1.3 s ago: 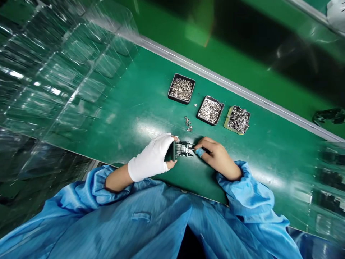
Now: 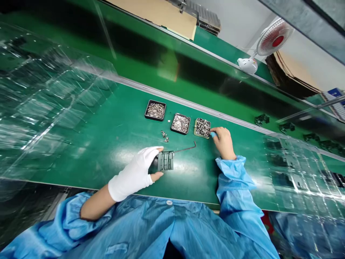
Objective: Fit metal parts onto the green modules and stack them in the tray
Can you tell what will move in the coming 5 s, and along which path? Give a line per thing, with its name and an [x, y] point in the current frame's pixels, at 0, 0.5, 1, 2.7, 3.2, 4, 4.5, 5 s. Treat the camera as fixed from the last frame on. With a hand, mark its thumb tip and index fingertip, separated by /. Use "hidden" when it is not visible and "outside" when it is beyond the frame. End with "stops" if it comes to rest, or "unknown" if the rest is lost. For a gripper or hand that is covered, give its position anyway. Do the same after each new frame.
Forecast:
left hand: [161, 170]/[162, 150] [166, 160]/[165, 160] [162, 154]/[166, 151] [50, 132]/[64, 135] outside [153, 160]/[157, 156] [160, 129]/[160, 132] [167, 170]/[166, 173]
right hand: [213, 132]/[209, 132] [170, 159]/[168, 161] [168, 154]/[167, 155] unknown

